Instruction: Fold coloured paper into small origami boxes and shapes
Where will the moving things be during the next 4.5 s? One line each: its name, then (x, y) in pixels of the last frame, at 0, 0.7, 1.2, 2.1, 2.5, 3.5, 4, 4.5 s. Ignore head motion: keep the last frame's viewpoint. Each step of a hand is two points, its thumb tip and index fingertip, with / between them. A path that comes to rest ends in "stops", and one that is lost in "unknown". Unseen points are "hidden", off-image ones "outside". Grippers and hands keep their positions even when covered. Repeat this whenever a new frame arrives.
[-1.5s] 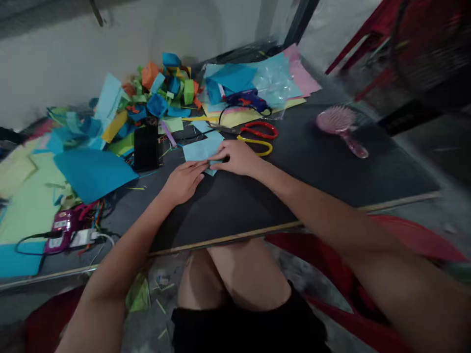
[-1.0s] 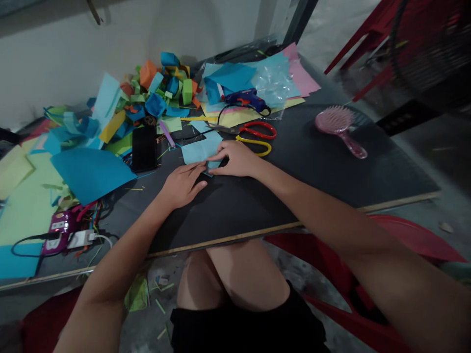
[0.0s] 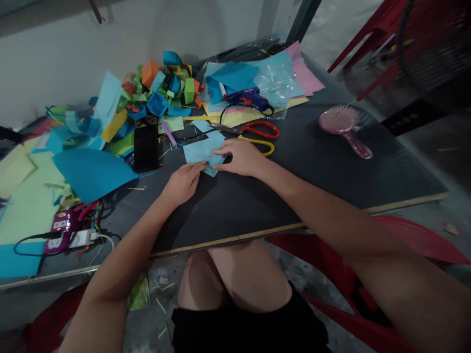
left hand: (199, 173)/(209, 166) (201, 176)/(211, 166) (201, 179)/(212, 167) (201, 179)/(212, 167) (201, 179)/(212, 167) (200, 181)/(210, 177) (183, 170)/(195, 163) (182, 170)/(187, 159)
right hand: (212, 167)/(209, 155) (213, 167)/(211, 161) (213, 174)/(210, 154) (222, 154)/(221, 119) (220, 163)/(200, 142) (216, 168)/(202, 147) stops

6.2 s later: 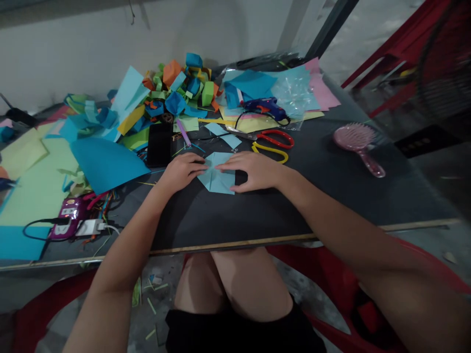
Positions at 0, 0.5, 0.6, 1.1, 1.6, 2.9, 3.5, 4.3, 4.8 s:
left hand: (204, 171)/(209, 170) (210, 180)/(209, 168) (211, 182)/(210, 168) (212, 195)/(211, 165) (211, 180)/(207, 174) (211, 184)/(211, 172) (216, 177)/(215, 171) (212, 177)/(216, 172) (213, 175)/(216, 168)
right hand: (229, 190)/(214, 170) (220, 188)/(215, 180) (219, 188)/(215, 180) (220, 184)/(214, 175) (230, 177)/(226, 180) (225, 192)/(218, 183) (228, 187)/(220, 177) (222, 171)/(221, 164) (223, 171)/(224, 160)

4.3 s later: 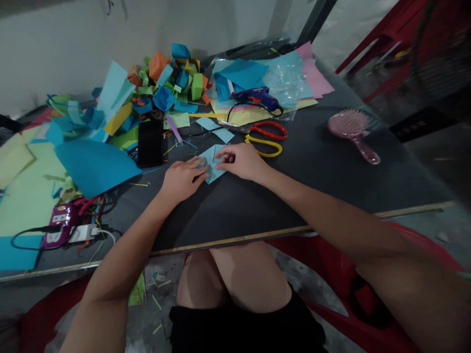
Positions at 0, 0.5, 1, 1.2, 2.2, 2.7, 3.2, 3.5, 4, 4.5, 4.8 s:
light blue origami paper: (213, 164) (213, 163) (213, 162) (213, 161) (216, 159) (209, 154) stops
right hand: (215, 168)/(213, 160) (216, 167)/(217, 156) (216, 167)/(216, 155) (216, 167)/(215, 156) (227, 167)/(231, 143) (215, 168)/(207, 165) (214, 169)/(207, 161) (213, 172)/(208, 160) (213, 177)/(207, 164) (211, 180)/(201, 151) (216, 172)/(208, 153)

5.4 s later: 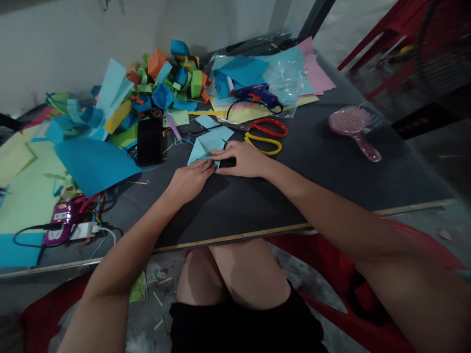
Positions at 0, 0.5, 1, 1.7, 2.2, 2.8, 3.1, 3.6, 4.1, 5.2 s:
light blue origami paper: (208, 149) (209, 149) (207, 158) (208, 160) (204, 168) (212, 166) (213, 168) (209, 160) (211, 161) (213, 158)
left hand: (207, 174)/(215, 169) (207, 174)/(216, 168) (201, 175)/(207, 177) (200, 167)/(205, 155) (182, 165)/(203, 162) (204, 178)/(201, 169) (210, 186)/(206, 173) (207, 176)/(205, 171) (206, 176)/(210, 173) (208, 181)/(215, 176)
right hand: (217, 171)/(207, 159) (221, 147)/(219, 127) (219, 157)/(209, 152) (218, 158)/(210, 156) (216, 182)/(213, 181) (213, 191)/(216, 185) (217, 175)/(211, 174) (221, 177)/(218, 177) (220, 166)/(220, 167) (221, 164)/(225, 164)

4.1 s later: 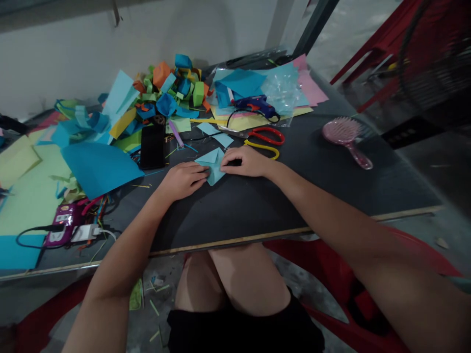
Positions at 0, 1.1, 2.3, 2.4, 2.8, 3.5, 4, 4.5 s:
left hand: (207, 181)/(210, 178) (209, 185)/(215, 181) (219, 187)/(212, 183) (210, 182)/(204, 184) (210, 181)/(211, 181) (208, 181)/(210, 182) (207, 184)/(213, 182) (209, 187)/(216, 178)
right hand: (220, 171)/(220, 172) (221, 169)/(225, 169) (224, 174)/(218, 161) (224, 170)/(220, 170) (214, 176)/(212, 176) (217, 168)/(213, 167) stops

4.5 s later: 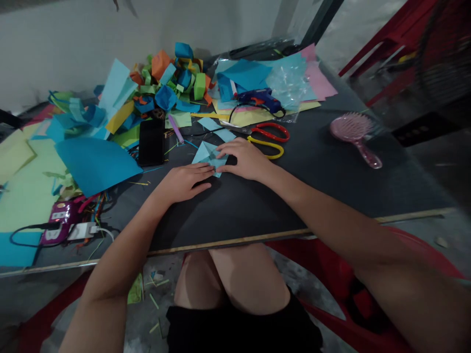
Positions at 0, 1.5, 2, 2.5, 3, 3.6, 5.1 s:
left hand: (210, 185)/(216, 175) (214, 188)/(217, 171) (214, 188)/(218, 169) (213, 188)/(218, 169) (212, 190)/(215, 165) (210, 185)/(211, 168) (201, 176)/(205, 165)
right hand: (215, 171)/(215, 161) (217, 174)/(217, 161) (214, 174)/(217, 160) (214, 174)/(213, 158) (214, 176)/(209, 162) (213, 174)/(206, 155) (223, 169)/(211, 169)

